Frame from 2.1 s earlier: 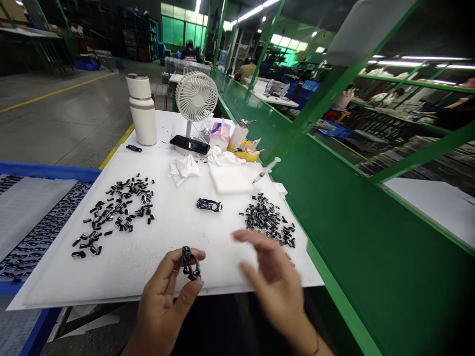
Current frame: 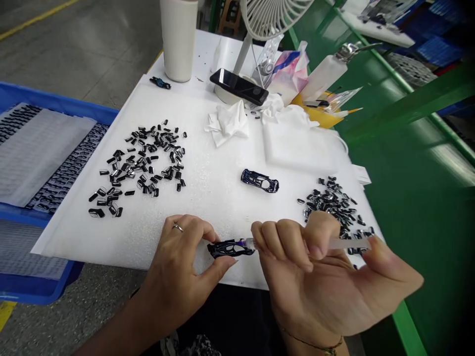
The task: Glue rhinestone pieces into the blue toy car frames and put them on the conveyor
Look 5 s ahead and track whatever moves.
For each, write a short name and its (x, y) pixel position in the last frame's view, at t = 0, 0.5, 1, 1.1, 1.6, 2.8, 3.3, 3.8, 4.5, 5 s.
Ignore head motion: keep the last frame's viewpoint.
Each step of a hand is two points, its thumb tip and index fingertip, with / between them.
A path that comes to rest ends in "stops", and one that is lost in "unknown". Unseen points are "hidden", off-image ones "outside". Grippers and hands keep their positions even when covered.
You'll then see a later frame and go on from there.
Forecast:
blue toy car frame: (230, 248) (230, 248) (226, 256) (226, 258) (230, 258) (230, 261) (222, 254) (221, 181) stops
blue toy car frame: (260, 181) (260, 181) (260, 181) (260, 181) (260, 181) (260, 181) (260, 181) (271, 213) (220, 255) (222, 253)
clear glue syringe with purple tip: (313, 243) (311, 244) hidden hidden (315, 280) hidden (297, 207) (338, 265) hidden (309, 270)
left hand: (226, 249)/(214, 244) (225, 251)/(214, 246) (223, 263)/(214, 268) (219, 267)/(215, 282) (215, 271)/(215, 294) (213, 282)/(216, 297) (212, 262)/(215, 270) (213, 186)/(218, 185) (213, 261)/(212, 252) (212, 258)/(209, 251)
right hand: (393, 236)/(323, 260) (385, 237)/(322, 260) (413, 282)/(360, 293) outside/(387, 318) (397, 255)/(332, 285) unknown

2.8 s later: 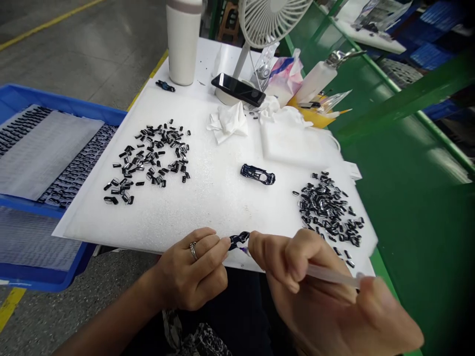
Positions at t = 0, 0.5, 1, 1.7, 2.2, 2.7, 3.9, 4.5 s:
blue toy car frame: (232, 242) (225, 236) (224, 173) stops
blue toy car frame: (258, 175) (258, 175) (270, 200) (224, 237) (225, 235) (224, 235) (224, 244) (229, 246)
clear glue syringe with purple tip: (310, 270) (287, 190) (308, 226) (396, 262) (296, 226) (294, 226) (379, 274) (301, 254)
left hand: (218, 258)/(220, 271) (216, 242)/(219, 248) (216, 178)/(221, 176) (217, 241)/(217, 231) (217, 238)/(214, 231) (217, 237)/(214, 232) (207, 254)/(216, 266) (212, 266)/(213, 282)
right hand: (381, 266)/(300, 282) (274, 187)/(273, 169) (285, 212)/(286, 190) unknown

